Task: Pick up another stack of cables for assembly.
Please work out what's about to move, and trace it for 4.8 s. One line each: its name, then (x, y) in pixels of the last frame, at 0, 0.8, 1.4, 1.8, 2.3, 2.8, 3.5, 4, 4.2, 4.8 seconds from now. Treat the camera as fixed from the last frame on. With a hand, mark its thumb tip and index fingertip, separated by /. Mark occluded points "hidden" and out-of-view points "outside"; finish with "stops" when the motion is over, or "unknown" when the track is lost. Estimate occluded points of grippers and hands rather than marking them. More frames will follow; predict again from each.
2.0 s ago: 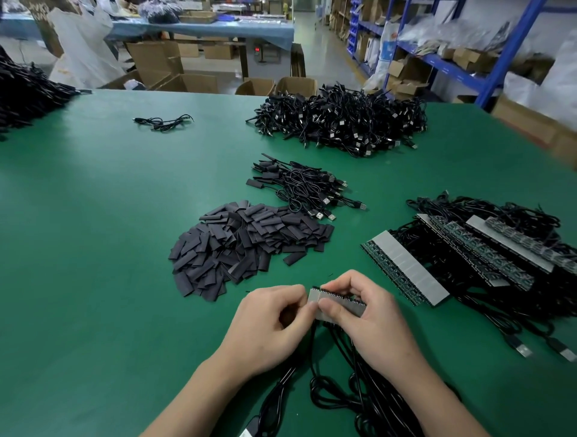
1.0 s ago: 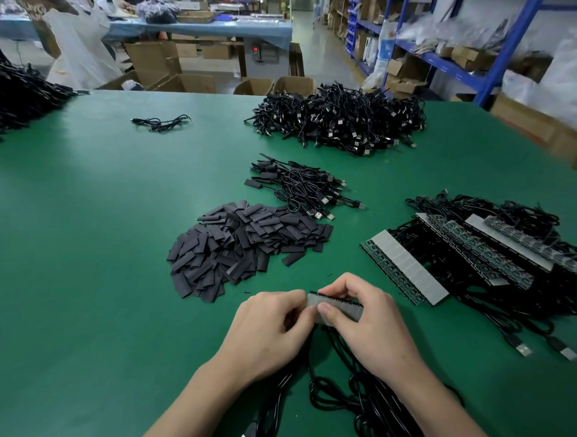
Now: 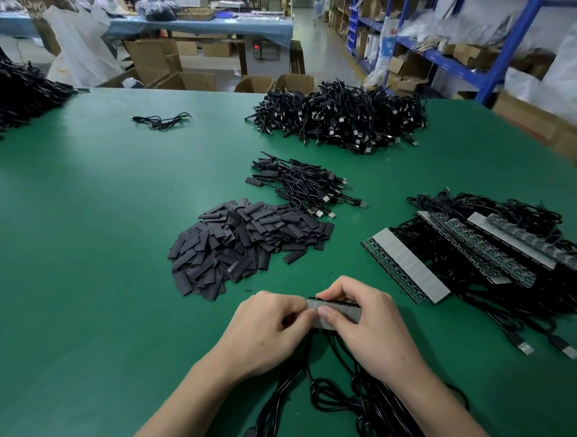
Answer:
gray circuit board strip with attached black cables: (337, 312) (344, 310) (344, 313) (343, 317) (346, 323) (349, 317) (343, 318) (350, 324) stops
black USB cable with small gray board: (278, 395) (279, 396) (286, 392) (290, 388) (293, 388) (284, 390) (292, 354) (388, 294) (428, 291) (363, 289)
flat dark gray sleeve: (295, 256) (295, 256) (295, 256) (295, 256) (295, 256) (295, 256) (295, 256) (295, 256) (297, 251) (321, 287)
left hand: (317, 308)/(285, 325) (318, 308)/(292, 328) (317, 304)/(294, 329) (318, 305)/(311, 334) (323, 306)/(323, 332) (323, 306)/(299, 326) (305, 282)/(292, 311) (296, 265)/(293, 248) (301, 253)/(291, 237) (314, 290)/(318, 268)
right hand: (319, 311)/(323, 306) (328, 306)/(324, 302) (319, 299)/(325, 312) (321, 296)/(320, 314) (320, 300)/(322, 319) (321, 299)/(328, 313) (321, 295)/(322, 302) (401, 258)/(384, 271) (396, 240)/(401, 258) (355, 285)/(361, 302)

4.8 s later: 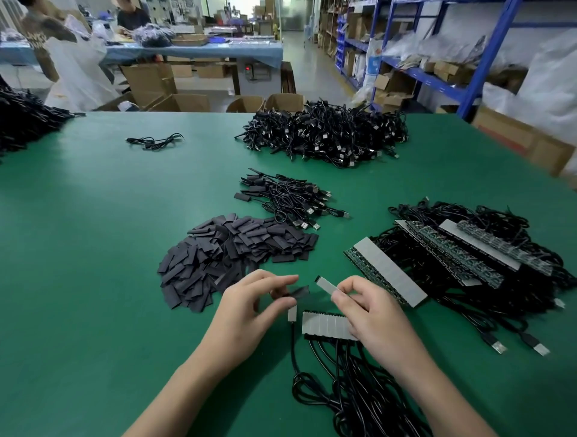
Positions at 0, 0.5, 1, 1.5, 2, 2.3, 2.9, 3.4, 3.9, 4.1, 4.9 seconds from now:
black USB cable with small gray board: (341, 295) (332, 309) (329, 312) (332, 312) (331, 316) (331, 319) (328, 318) (329, 320) (327, 318) (327, 318) (334, 310)
flat dark gray sleeve: (298, 293) (288, 303) (291, 308) (289, 308) (288, 307) (290, 314) (291, 317) (294, 320) (294, 315) (294, 317) (305, 296)
left hand: (293, 297)/(298, 277) (285, 310)/(294, 298) (287, 312)/(295, 305) (294, 312)/(294, 304) (294, 313)/(293, 302) (297, 316)/(296, 304) (298, 321)/(298, 307) (302, 323)/(302, 311) (298, 318)/(300, 307) (301, 321)/(301, 307) (292, 303)/(292, 286)
right hand: (333, 291)/(339, 308) (326, 303)/(334, 323) (321, 307)/(333, 330) (322, 307)/(334, 330) (317, 312)/(327, 333) (315, 317)/(320, 333) (312, 320)/(316, 322) (312, 326)/(309, 322) (317, 322)/(315, 319) (316, 323)/(314, 321) (323, 308)/(322, 310)

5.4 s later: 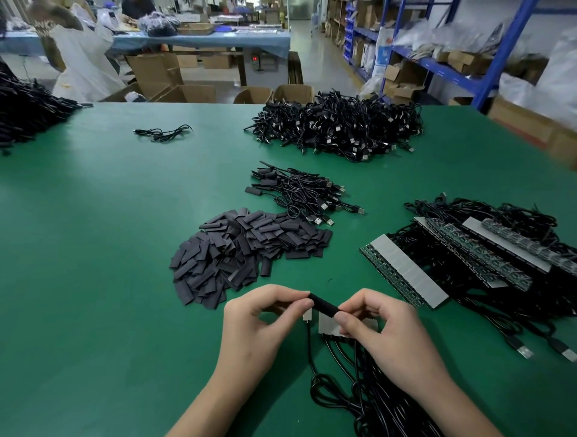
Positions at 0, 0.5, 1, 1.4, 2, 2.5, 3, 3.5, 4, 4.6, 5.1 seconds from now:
black USB cable with small gray board: (352, 315) (340, 314) (318, 274) (303, 241) (312, 211) (280, 174) (292, 181) (292, 181) (292, 181) hidden hidden
black USB cable with small gray board: (321, 386) (321, 386) (321, 386) (321, 386) (321, 386) (321, 386) (323, 366) (428, 274) (362, 313) (367, 321) (366, 321)
flat dark gray sleeve: (323, 305) (295, 286) (267, 267) (261, 254) (264, 224) (249, 172) (258, 174) (258, 174) (258, 174) hidden hidden
flat dark gray sleeve: hidden hidden hidden hidden hidden hidden hidden (230, 281) (237, 279) (315, 314) (320, 311)
left hand: (310, 301)/(309, 297) (279, 282)/(282, 277) (257, 267)/(261, 265) (254, 264)/(258, 246) (257, 260)/(256, 245) (319, 318)/(308, 280) (321, 311)/(304, 274) (243, 280)/(234, 263) (254, 277)/(257, 273) (326, 319)/(319, 301) (319, 317)/(320, 301)
right hand: (335, 317)/(337, 315) (340, 319)/(341, 323) (331, 279)/(334, 285) (323, 241)/(318, 243) (323, 212)/(319, 217) (287, 173)/(286, 171) (303, 288)/(291, 303) (436, 196)/(401, 203) (322, 298)/(330, 311) (327, 305)/(332, 322) (330, 311)/(327, 318)

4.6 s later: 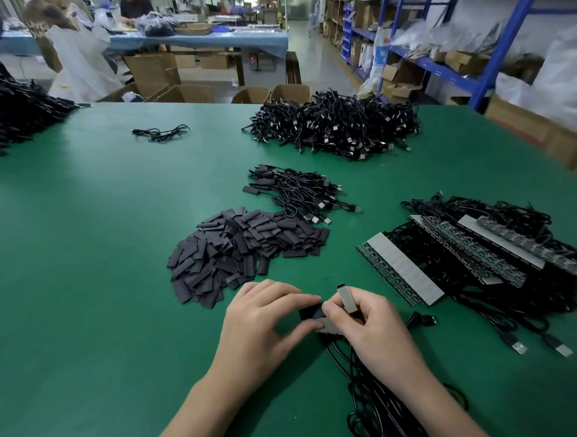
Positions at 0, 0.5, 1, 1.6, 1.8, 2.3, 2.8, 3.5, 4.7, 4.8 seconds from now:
flat dark gray sleeve: (311, 312) (316, 309) (318, 311) (318, 314) (318, 314) (318, 313) (319, 313) (319, 312) (315, 327) (315, 327)
left hand: (322, 317)/(315, 299) (315, 315)/(316, 298) (317, 316)/(319, 301) (318, 319)/(321, 306) (318, 318)/(321, 304) (318, 318)/(321, 304) (319, 317)/(322, 304) (318, 316)/(320, 304) (327, 332)/(327, 317) (325, 331)/(327, 316)
right hand: (323, 303)/(327, 320) (326, 309)/(323, 316) (324, 312)/(322, 315) (324, 310)/(322, 318) (325, 310)/(322, 318) (325, 313)/(323, 318) (326, 315)/(322, 314) (326, 314)/(324, 311) (330, 330)/(335, 332) (331, 330)/(334, 332)

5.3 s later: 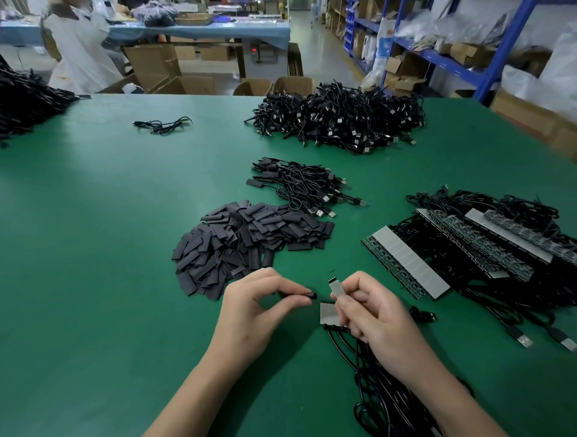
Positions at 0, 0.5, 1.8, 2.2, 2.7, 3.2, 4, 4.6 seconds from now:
black USB cable with small gray board: (353, 308) (354, 309) (353, 316) (353, 317) (358, 321) (354, 318) (357, 309) (351, 308)
flat dark gray sleeve: (299, 295) (301, 291) (301, 307) (302, 308) (309, 311) (307, 310) (320, 289) (320, 291)
left hand: (308, 299)/(306, 295) (307, 298)/(306, 287) (312, 314)/(311, 300) (312, 314)/(312, 302) (322, 317)/(318, 304) (319, 315)/(314, 304) (306, 292)/(304, 275) (307, 287)/(309, 280)
right hand: (337, 299)/(339, 309) (333, 299)/(332, 299) (331, 308)/(329, 307) (331, 310)/(330, 310) (327, 316)/(317, 285) (326, 315)/(326, 315) (333, 300)/(336, 313) (331, 304)/(332, 312)

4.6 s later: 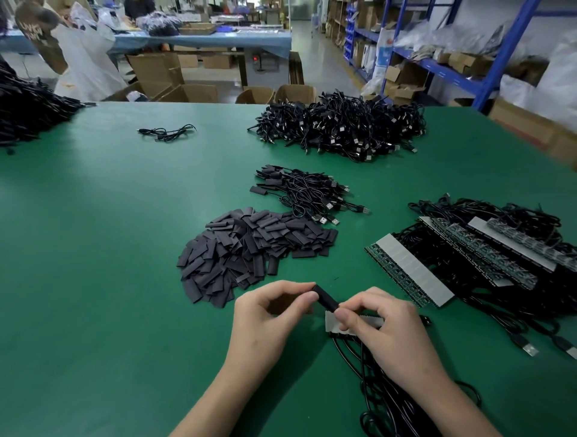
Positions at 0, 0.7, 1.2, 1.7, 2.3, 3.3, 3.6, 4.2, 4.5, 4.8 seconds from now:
gray circuit board strip with attached black cables: (353, 324) (353, 324) (347, 327) (318, 284) (335, 301) (335, 316) (335, 318) (349, 306) (343, 316) (343, 316)
black USB cable with small gray board: (356, 316) (344, 300) (298, 181) stops
black USB cable with small gray board: hidden hidden (348, 365) (316, 319) (322, 354) (325, 366) (324, 367) (328, 354) (328, 356) (346, 293)
flat dark gray sleeve: (325, 298) (295, 251) (259, 165) (266, 174) stops
left hand: (313, 295)/(315, 288) (281, 273)/(277, 257) (339, 339)/(329, 303) (300, 300)/(294, 271) (308, 299)/(310, 302) (314, 295)/(315, 312) (313, 294)/(314, 314) (300, 282)/(302, 298) (289, 276)/(302, 271) (268, 277)/(258, 257)
right hand: (337, 312)/(337, 320) (345, 305)/(346, 309) (297, 162)/(305, 151) (336, 277)/(329, 284) (319, 300)/(324, 283) (312, 309)/(319, 305) (312, 309)/(319, 305) (324, 294)/(328, 278) (305, 307)/(305, 321) (405, 238)/(382, 251)

